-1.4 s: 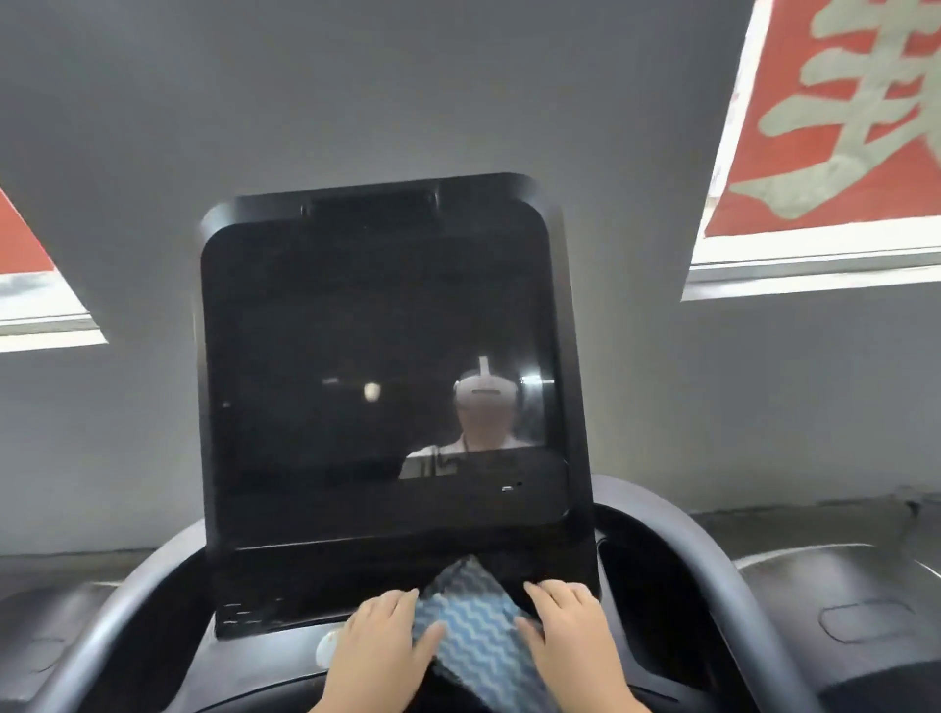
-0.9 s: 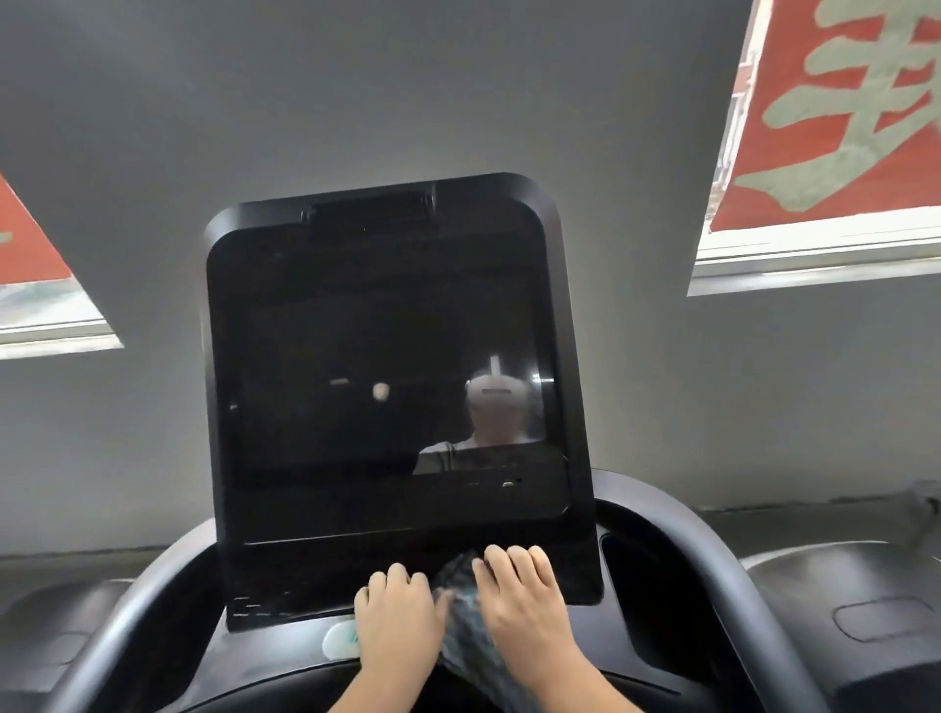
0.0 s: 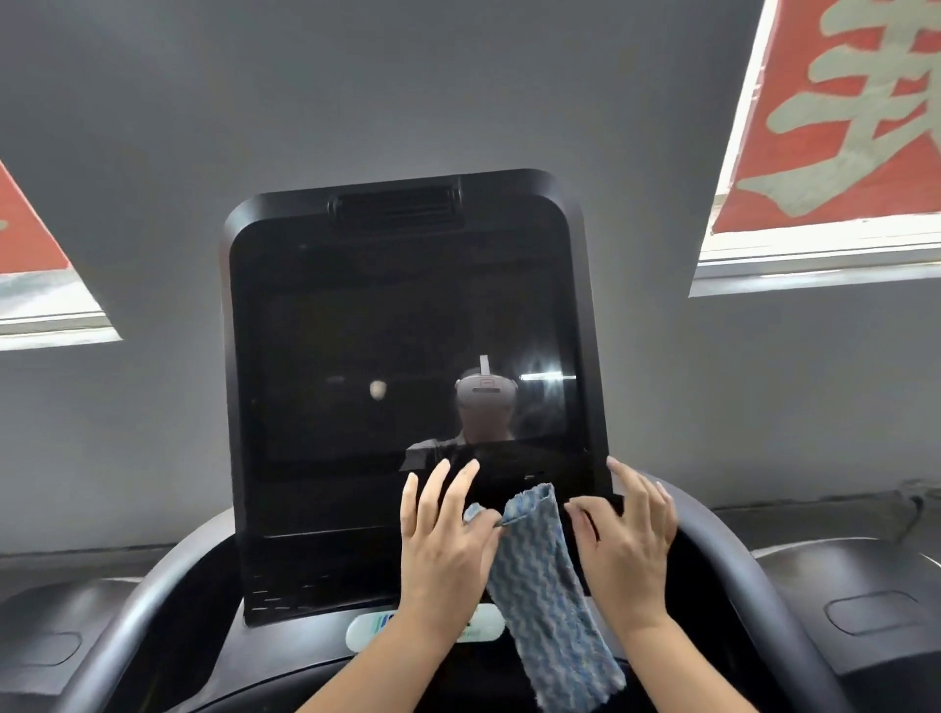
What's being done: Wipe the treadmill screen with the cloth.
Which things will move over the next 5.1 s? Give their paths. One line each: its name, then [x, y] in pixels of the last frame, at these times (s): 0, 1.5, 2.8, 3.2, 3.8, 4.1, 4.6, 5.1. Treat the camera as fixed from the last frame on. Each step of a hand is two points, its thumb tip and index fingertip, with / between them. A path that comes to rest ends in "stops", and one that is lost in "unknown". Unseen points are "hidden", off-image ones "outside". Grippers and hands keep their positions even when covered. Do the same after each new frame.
blue zigzag-patterned cleaning cloth: [541, 600] [562, 370] [543, 200] [528, 215] [433, 205] [410, 220] [358, 248] [292, 265]
left hand: [497, 521]/[488, 531] [556, 278]/[548, 249] [490, 216]/[485, 165] [401, 248]/[384, 190] [343, 249]/[323, 192] [323, 262]/[296, 208] [377, 217]/[342, 176] [312, 231]/[276, 194]
right hand: [580, 506]/[582, 510] [563, 378]/[574, 345] [526, 204]/[548, 179] [468, 209]/[489, 181] [358, 230]/[385, 182] [303, 215]/[358, 179] [374, 194]/[403, 148] [404, 209]/[428, 159]

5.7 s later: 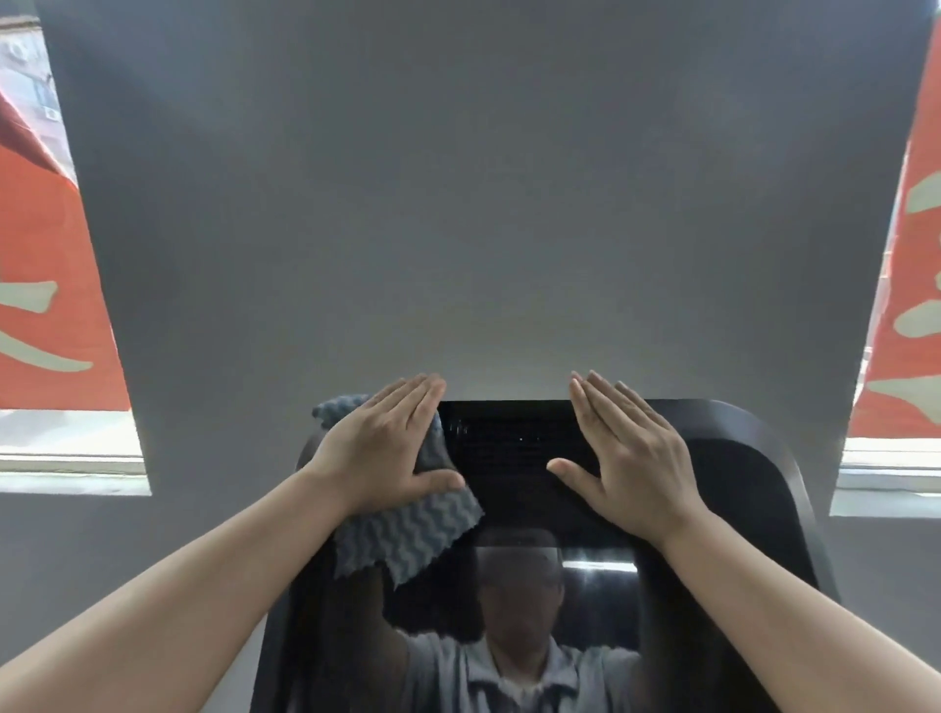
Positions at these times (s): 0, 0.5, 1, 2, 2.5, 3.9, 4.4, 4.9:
blue zigzag-patterned cleaning cloth: [400, 495] [387, 498] [349, 595] [369, 609] outside outside outside outside
left hand: [462, 473]/[429, 381] [433, 453]/[393, 394] [311, 544]/[276, 493] [327, 553]/[282, 509] outside/[257, 660] outside outside outside
right hand: [552, 447]/[582, 382] [547, 450]/[579, 384] [345, 461]/[358, 381] [342, 470]/[354, 390] [357, 467]/[370, 385] outside/[248, 674] outside outside

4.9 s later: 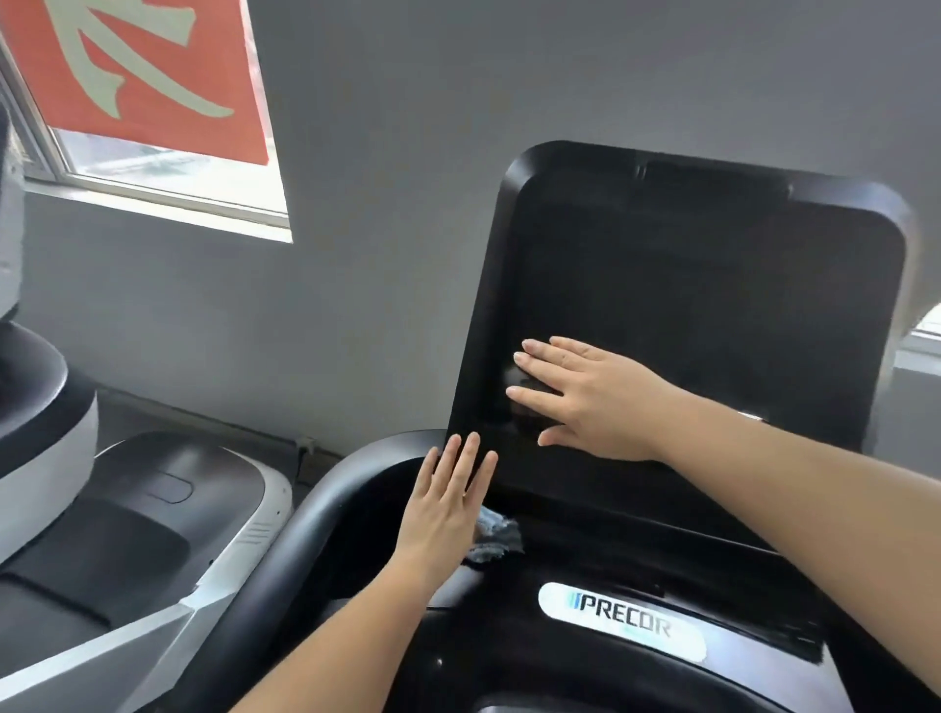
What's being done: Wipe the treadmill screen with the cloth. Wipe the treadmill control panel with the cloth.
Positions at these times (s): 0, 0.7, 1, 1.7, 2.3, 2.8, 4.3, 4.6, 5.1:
blue zigzag-patterned cleaning cloth: [485, 535] [570, 553] [666, 614] outside outside outside outside outside outside
left hand: [456, 518]/[480, 446] [578, 476]/[610, 432] [663, 498]/[674, 434] [657, 703]/[678, 601] outside outside outside outside/[543, 677] outside
right hand: [544, 436]/[524, 385] [604, 549]/[608, 455] [697, 549]/[691, 438] outside/[618, 634] outside outside outside/[765, 711] outside/[775, 705] outside/[776, 709]

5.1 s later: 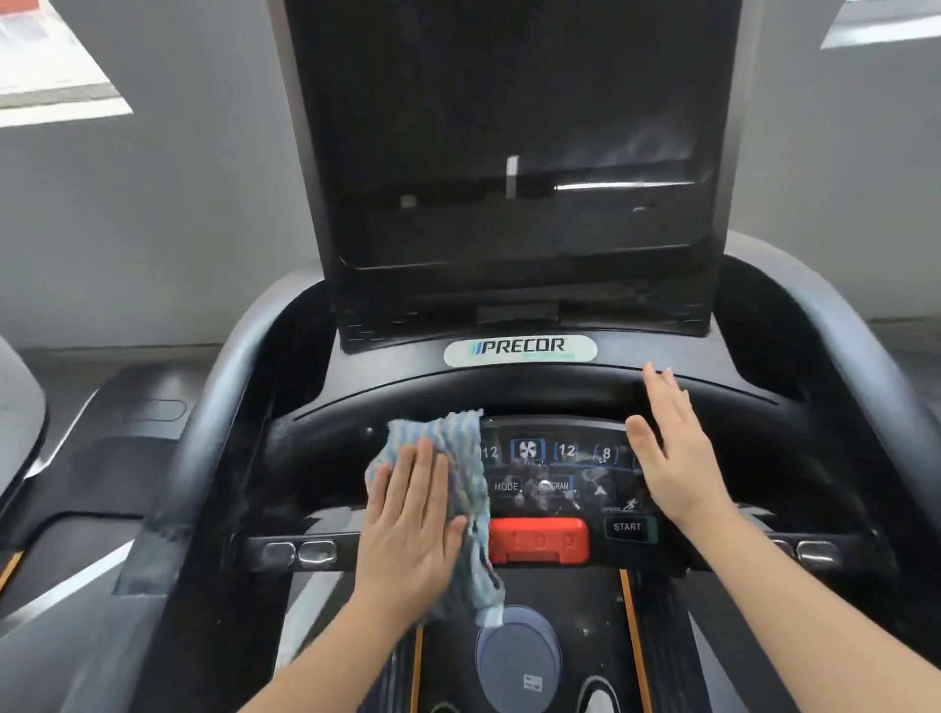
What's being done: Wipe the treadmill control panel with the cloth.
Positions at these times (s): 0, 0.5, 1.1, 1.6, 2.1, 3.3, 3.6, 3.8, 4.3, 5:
blue zigzag-patterned cleaning cloth: [438, 507] [432, 504] [443, 473] [463, 469] [458, 464] [513, 478] [584, 485] [521, 472] [572, 476] [509, 470]
left hand: [456, 515]/[435, 455] [464, 535]/[450, 482] [468, 477]/[446, 442] [475, 444]/[456, 390] [469, 447]/[455, 392] [424, 469]/[403, 424] [435, 402]/[421, 368] [420, 402]/[424, 387] [409, 406]/[408, 387] [409, 401]/[390, 372]
right hand: [633, 414]/[647, 367] [631, 413]/[649, 363] [602, 428]/[627, 367] [581, 444]/[604, 374] [582, 443]/[604, 374] [431, 469]/[448, 396] [510, 461]/[536, 386] [440, 454]/[462, 379] [480, 463]/[499, 381] [417, 476]/[428, 388]

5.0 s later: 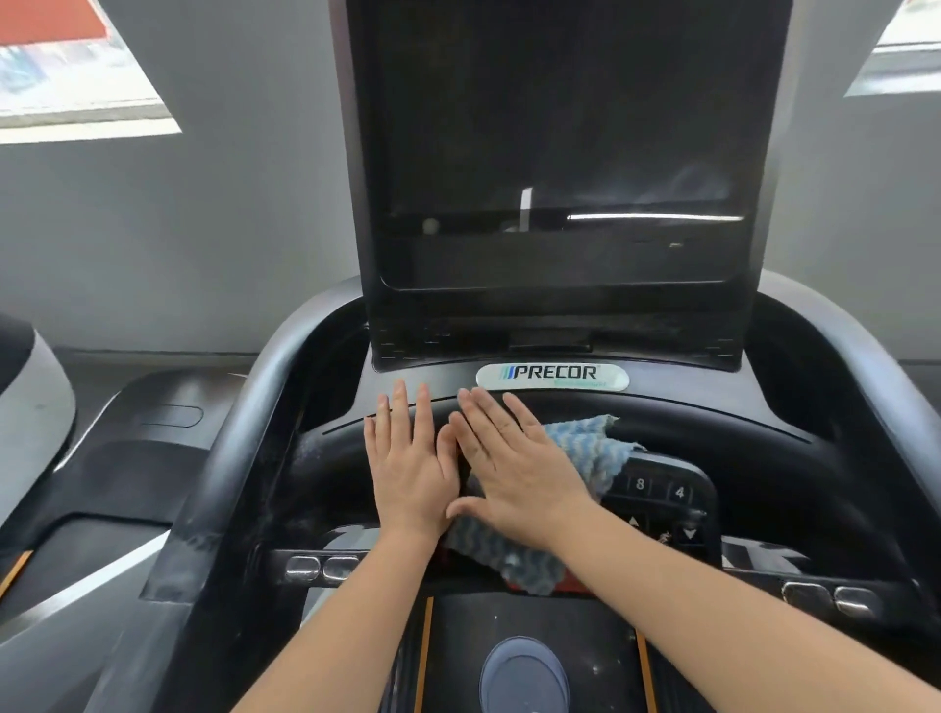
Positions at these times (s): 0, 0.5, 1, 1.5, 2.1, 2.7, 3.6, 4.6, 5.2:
blue zigzag-patterned cleaning cloth: [541, 497] [594, 496] [675, 567] [655, 573] [647, 557] [649, 552] [658, 510] [666, 507] [654, 493]
left hand: [445, 422]/[424, 393] [441, 429]/[426, 395] [442, 429]/[426, 393] [441, 429]/[425, 393] [443, 430]/[424, 392] [449, 429]/[424, 392] [617, 481]/[595, 452] [596, 482]/[593, 487] [416, 418]/[387, 422]
right hand: [449, 499]/[462, 410] [500, 468]/[530, 385] [629, 508]/[692, 463] [634, 539]/[701, 509] [618, 514]/[691, 478] [635, 515]/[708, 482] [686, 433]/[640, 400] [722, 463]/[718, 456] [868, 408]/[894, 445]

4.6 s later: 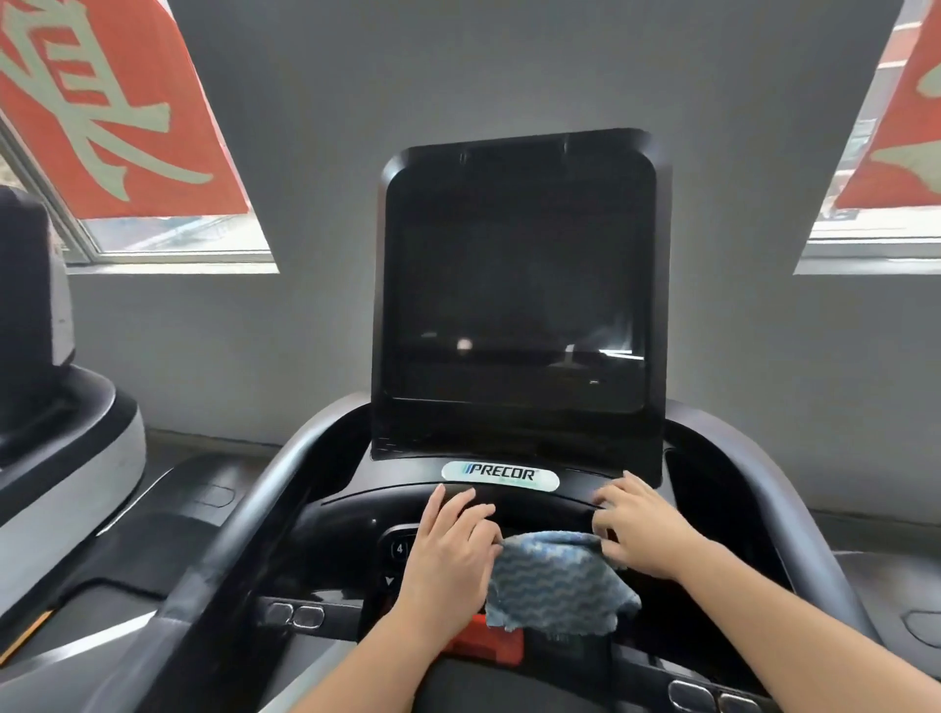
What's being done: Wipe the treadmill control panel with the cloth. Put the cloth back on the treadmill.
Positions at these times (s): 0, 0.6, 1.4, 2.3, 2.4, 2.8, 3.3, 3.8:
blue zigzag-patterned cleaning cloth: [556, 584] [455, 512] outside outside outside outside outside outside
left hand: [491, 547]/[492, 553] [336, 453]/[330, 461] outside outside outside outside outside outside
right hand: [615, 558]/[614, 552] [562, 474]/[585, 499] [381, 629]/[402, 677] [581, 711]/outside [617, 676]/outside outside/[559, 657] outside outside

